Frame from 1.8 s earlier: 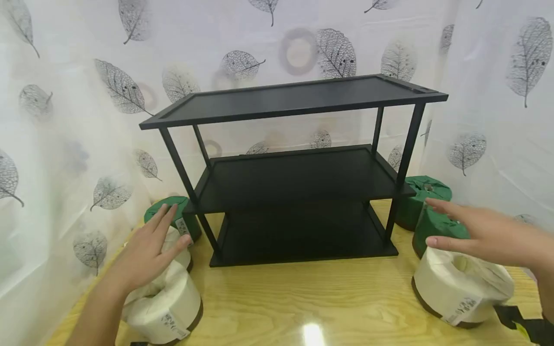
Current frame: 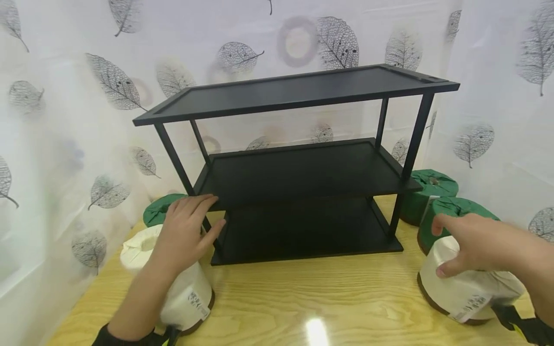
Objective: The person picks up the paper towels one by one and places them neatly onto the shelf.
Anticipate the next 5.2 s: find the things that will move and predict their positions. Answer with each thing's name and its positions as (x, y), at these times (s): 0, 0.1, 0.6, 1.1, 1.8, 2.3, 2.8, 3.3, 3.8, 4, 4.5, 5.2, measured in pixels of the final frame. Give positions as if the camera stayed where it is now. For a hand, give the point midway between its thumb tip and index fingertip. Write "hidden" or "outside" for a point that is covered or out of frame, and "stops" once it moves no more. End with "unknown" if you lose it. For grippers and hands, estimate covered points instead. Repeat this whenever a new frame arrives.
white wrapped paper roll with brown base: (466, 284) (466, 284) (459, 281) (457, 279) (434, 269) (390, 246) (371, 238) (358, 228) (350, 221) stops
left hand: (220, 210) (219, 207) (226, 202) (230, 201) stops
right hand: (436, 253) (434, 256) (430, 260) (432, 261) (422, 251) (393, 235) (371, 232) (358, 222) (342, 208) (344, 211) (342, 212) (348, 209)

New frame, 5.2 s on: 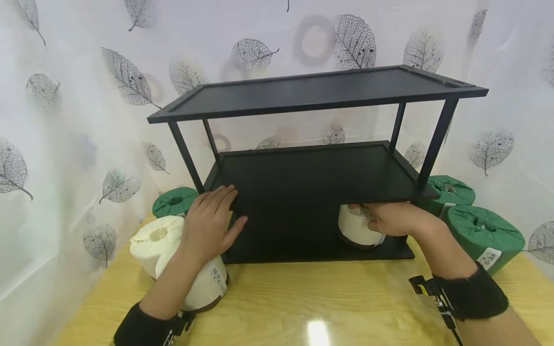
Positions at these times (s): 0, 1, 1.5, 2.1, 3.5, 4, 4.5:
right hand: (361, 213) (363, 214) (356, 221) (355, 220) (371, 209) (368, 204) (366, 209)

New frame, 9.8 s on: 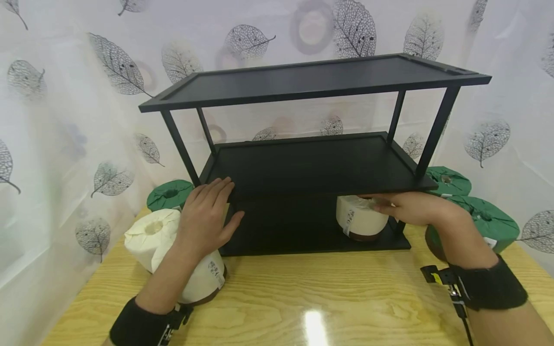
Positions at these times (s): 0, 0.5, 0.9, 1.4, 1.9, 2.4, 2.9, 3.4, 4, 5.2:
right hand: (364, 203) (365, 205) (374, 214) (375, 216) (370, 215) (368, 214) (367, 213) (365, 210) (369, 203) (360, 199)

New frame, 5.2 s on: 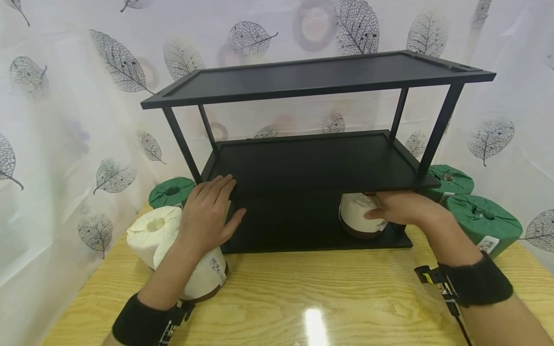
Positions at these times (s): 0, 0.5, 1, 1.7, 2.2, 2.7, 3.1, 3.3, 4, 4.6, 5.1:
right hand: (362, 198) (368, 199) (372, 199) (366, 198) (362, 199) (367, 202) (372, 199) (373, 198) (368, 200) (365, 197) (362, 198)

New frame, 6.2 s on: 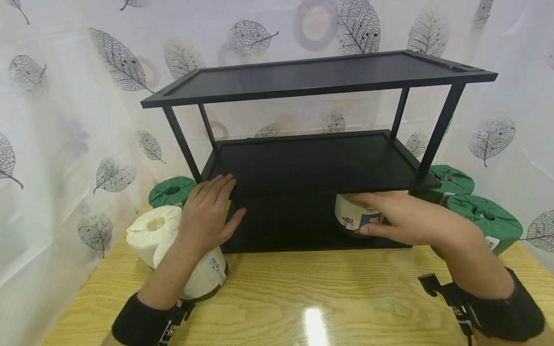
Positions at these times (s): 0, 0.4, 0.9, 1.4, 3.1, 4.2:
white wrapped paper roll with brown base: (192, 268) (192, 268) (192, 268) (192, 268) (209, 266) (244, 235)
left hand: (238, 195) (238, 195) (235, 198) (211, 218) (223, 253) (247, 240)
right hand: (352, 213) (358, 179) (351, 184) (350, 183) unknown

